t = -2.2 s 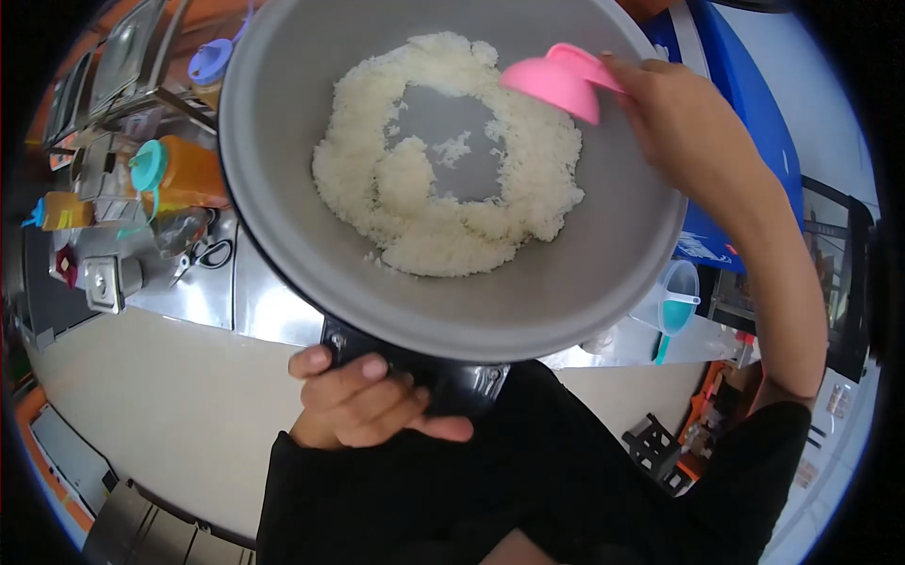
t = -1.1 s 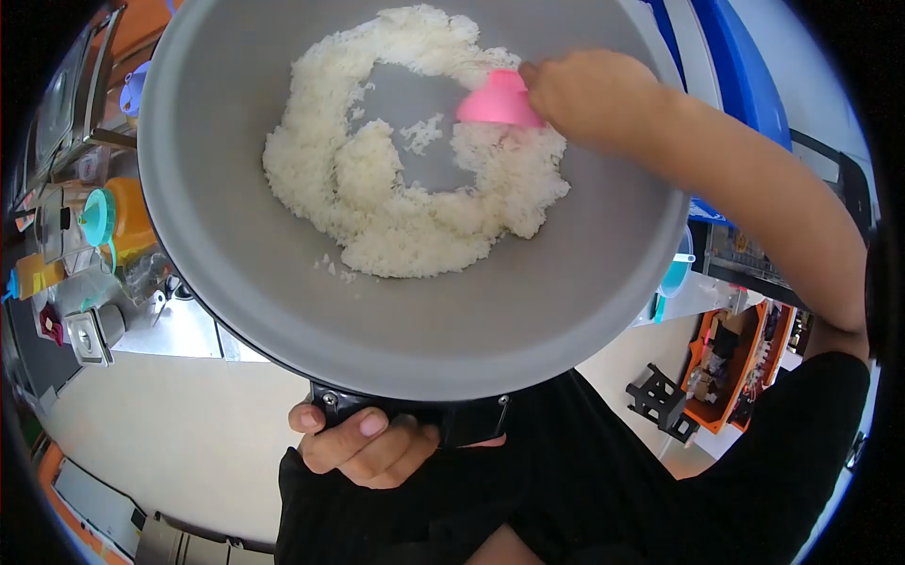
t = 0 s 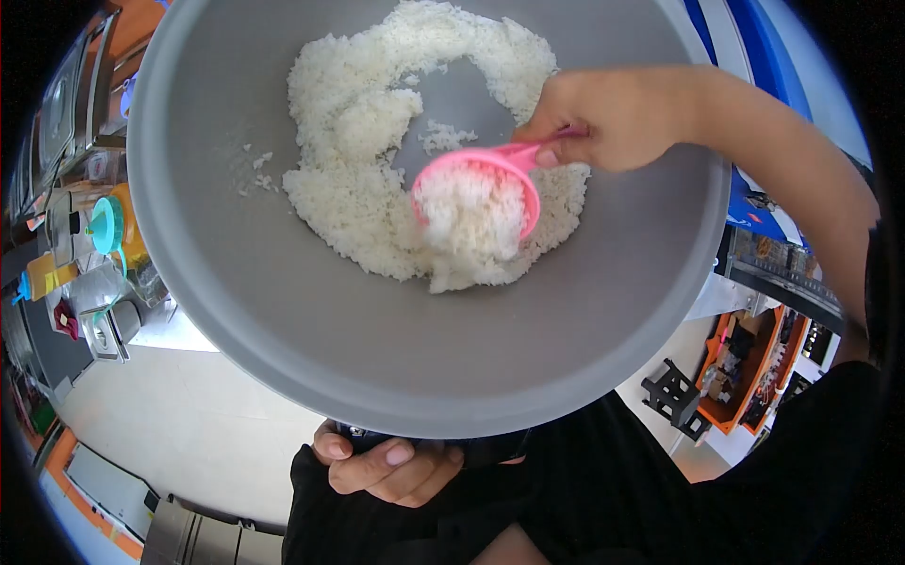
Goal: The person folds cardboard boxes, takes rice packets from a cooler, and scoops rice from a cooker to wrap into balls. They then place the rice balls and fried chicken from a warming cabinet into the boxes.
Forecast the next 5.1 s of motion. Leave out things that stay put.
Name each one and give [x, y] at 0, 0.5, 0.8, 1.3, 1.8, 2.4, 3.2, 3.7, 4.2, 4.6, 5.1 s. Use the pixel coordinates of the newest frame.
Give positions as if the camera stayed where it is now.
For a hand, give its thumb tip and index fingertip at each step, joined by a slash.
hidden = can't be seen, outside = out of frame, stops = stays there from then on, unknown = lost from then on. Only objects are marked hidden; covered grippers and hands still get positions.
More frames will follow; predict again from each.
pink plastic rice scoop: [484, 184] [533, 140] [517, 188] [474, 157] [444, 32] [400, 58] [357, 119] [396, 175] [332, 245] [387, 241] [754, 265]
left hand: [462, 457]/[450, 458] [465, 452]/[444, 457] [461, 479]/[454, 452] [450, 489]/[448, 450] [444, 470]/[455, 449] [439, 462]/[456, 449] [434, 476]/[453, 449] [440, 465]/[458, 448] [455, 440]/[462, 447] [483, 423]/[451, 441] [523, 379]/[532, 369]
right hand: [556, 163]/[538, 163] [593, 117]/[564, 101] [567, 164]/[554, 154] [537, 135]/[518, 138] [509, 35]/[505, 32] [489, 65]/[475, 49] [461, 110]/[415, 83] [465, 168]/[481, 179] [501, 339]/[423, 238] [523, 255]/[487, 238] [758, 318]/[742, 268]

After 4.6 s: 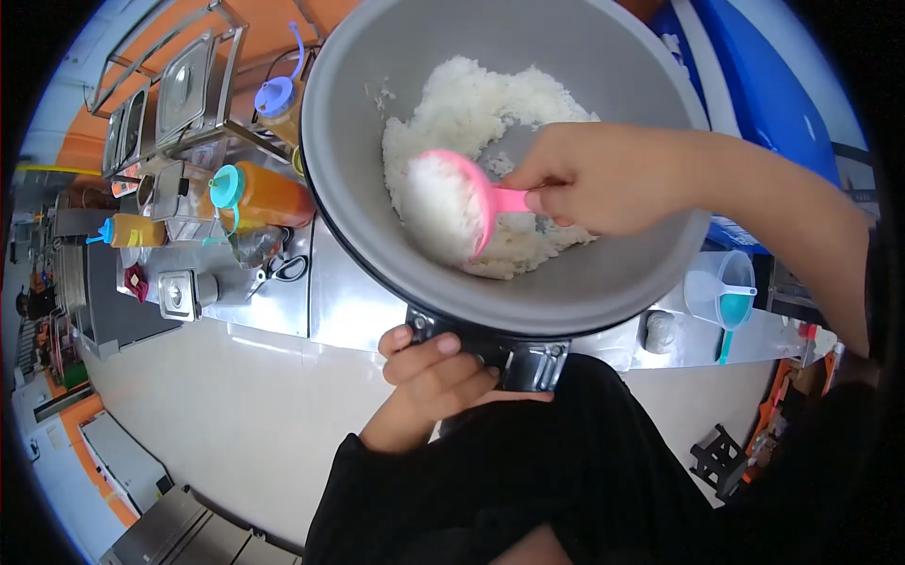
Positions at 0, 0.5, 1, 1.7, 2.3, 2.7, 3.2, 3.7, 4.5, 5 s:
pink plastic rice scoop: [460, 203] [733, 217] [762, 317] [733, 346] [731, 341] [742, 336] [745, 334] [747, 337] [725, 330] [680, 321]
white paper rice wrap: [605, 343] [605, 343] [605, 343] [628, 330] [674, 375] [724, 472] [662, 410] [636, 338] stops
left hand: [520, 377]/[490, 380] [565, 387]/[574, 375] [581, 359]/[580, 358] [584, 378]/[584, 377] [619, 398]/[624, 399] [685, 467]/[686, 474] [674, 341]/[671, 324] [566, 379]/[567, 380] [606, 366]/[614, 352] [614, 358]/[619, 316]
right hand: [546, 212]/[526, 211] [753, 269]/[732, 232] [770, 348]/[759, 321] [735, 381]/[727, 361] [732, 376]/[726, 354] [742, 370]/[736, 354] [743, 368]/[737, 351] [743, 372]/[737, 354] [723, 365]/[717, 347] [675, 358]/[673, 331]

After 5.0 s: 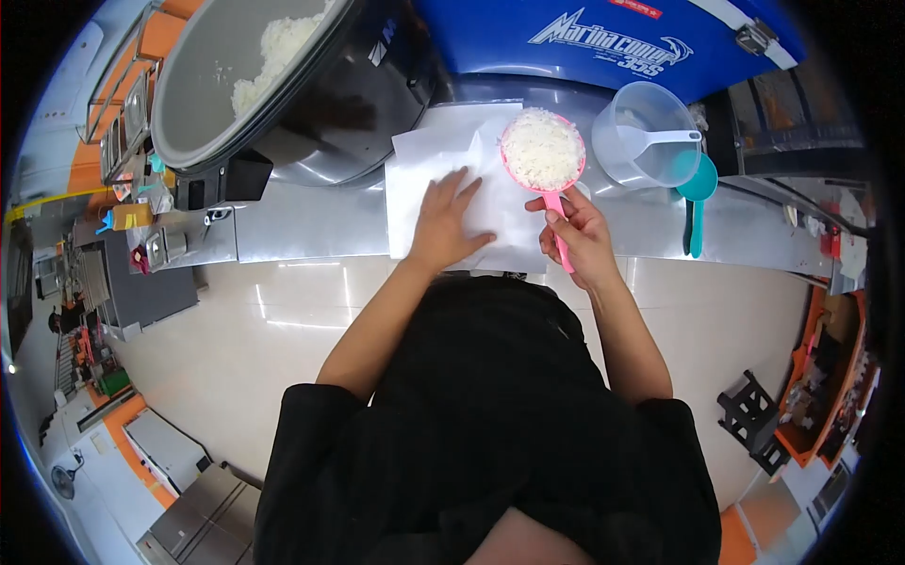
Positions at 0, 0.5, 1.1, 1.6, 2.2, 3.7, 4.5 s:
pink plastic rice scoop: [544, 164] [480, 180] [465, 186] [466, 185] [495, 130] hidden hidden
white paper rice wrap: [470, 195] [452, 212] [419, 206] [419, 202] [420, 198] [427, 189] [434, 188]
left hand: [491, 233]/[476, 180] [456, 233]/[406, 159] [456, 232]/[407, 154] [453, 231]/[418, 148] [446, 224]/[425, 151] [421, 254]/[430, 238] [398, 201]/[394, 203]
right hand: [550, 213]/[546, 181] [524, 211]/[509, 180] [484, 210]/[497, 197] [492, 210]/[500, 196] [525, 163]/[531, 155] [540, 237]/[541, 232] [528, 206]/[533, 214]

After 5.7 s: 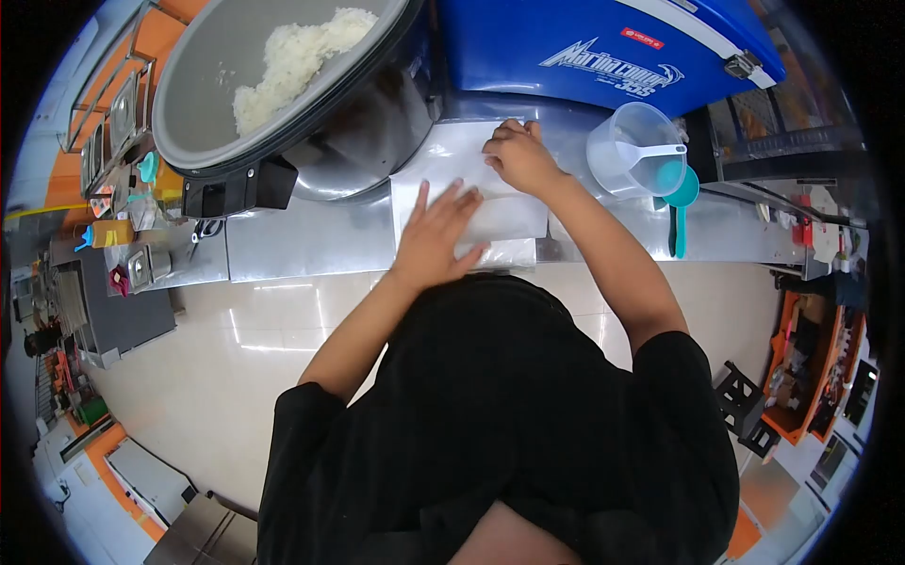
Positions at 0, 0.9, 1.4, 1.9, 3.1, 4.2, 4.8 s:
white paper rice wrap: [477, 191] [490, 218] [493, 220] [496, 225] [489, 227] [475, 234] [476, 233]
left hand: [477, 243]/[480, 195] [484, 232]/[483, 202] [483, 239]/[484, 216] [481, 247]/[484, 218] [475, 244]/[473, 214] [428, 242]/[440, 231] [426, 250]/[443, 242]
right hand: [493, 165]/[490, 158] [518, 227]/[505, 217] [513, 254]/[508, 234] [525, 248]/[519, 240] [526, 256]/[516, 227] [530, 251]/[521, 217] [529, 251]/[521, 216]

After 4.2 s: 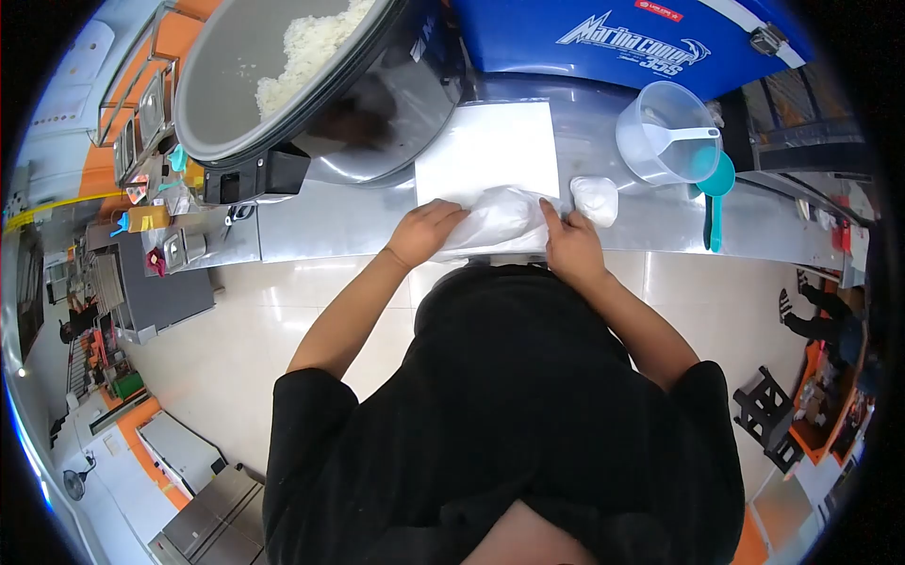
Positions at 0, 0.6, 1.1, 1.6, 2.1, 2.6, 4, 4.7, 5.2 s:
white paper rice wrap: [498, 218] [499, 216] [502, 218] [502, 215] [502, 217] [490, 239] [485, 218] [416, 214] [327, 240]
left hand: [451, 224]/[462, 214] [448, 233]/[466, 224] [462, 251]/[464, 231] [463, 233]/[461, 217] [471, 229]/[471, 209] [464, 249]/[477, 218] [480, 208]/[473, 181] [416, 228]/[424, 201] [332, 266]/[291, 205]
right hand: [556, 236]/[545, 201] [555, 236]/[546, 199] [555, 238]/[546, 202] [544, 224]/[543, 191] [536, 213]/[529, 193] [527, 227]/[515, 216] [472, 238]/[472, 193] outside unknown

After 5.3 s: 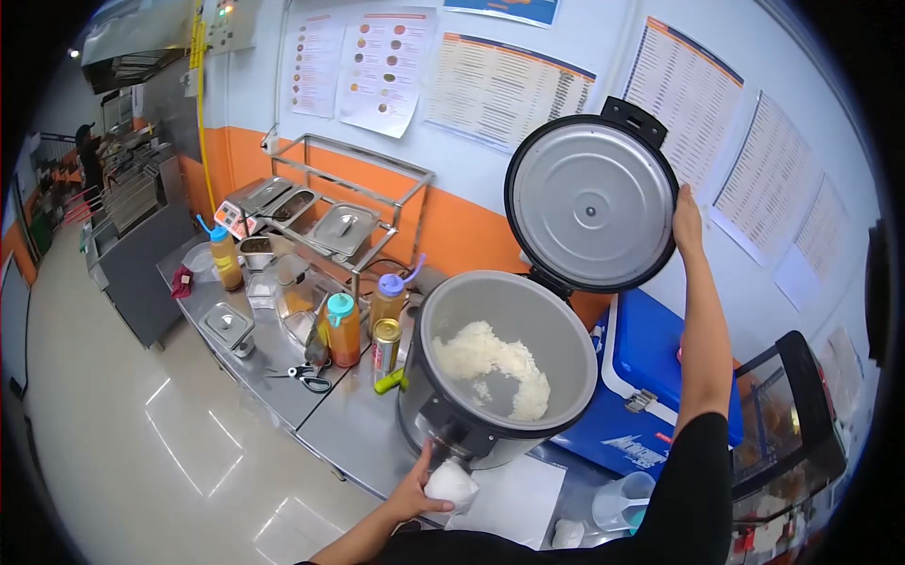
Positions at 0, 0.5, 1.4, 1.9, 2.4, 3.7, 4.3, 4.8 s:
white paper rice wrap: [451, 486] [443, 501] [499, 536] outside outside outside outside [757, 564]
paper-wrapped rice ball: [568, 534] [568, 534] [572, 529] outside outside [791, 537] hidden hidden
rice cooker lid: [591, 205] [537, 326] [576, 385] [576, 385] hidden hidden hidden hidden
left hand: [452, 505]/[423, 439] [448, 515]/[428, 454] [499, 539]/[501, 526] outside outside outside outside [762, 564]/[752, 562]
right hand: [683, 186]/[677, 186] [579, 403]/[594, 360] [557, 532]/[584, 534] outside outside [788, 542]/[792, 535] [762, 535]/[757, 526] [766, 532]/[765, 525]

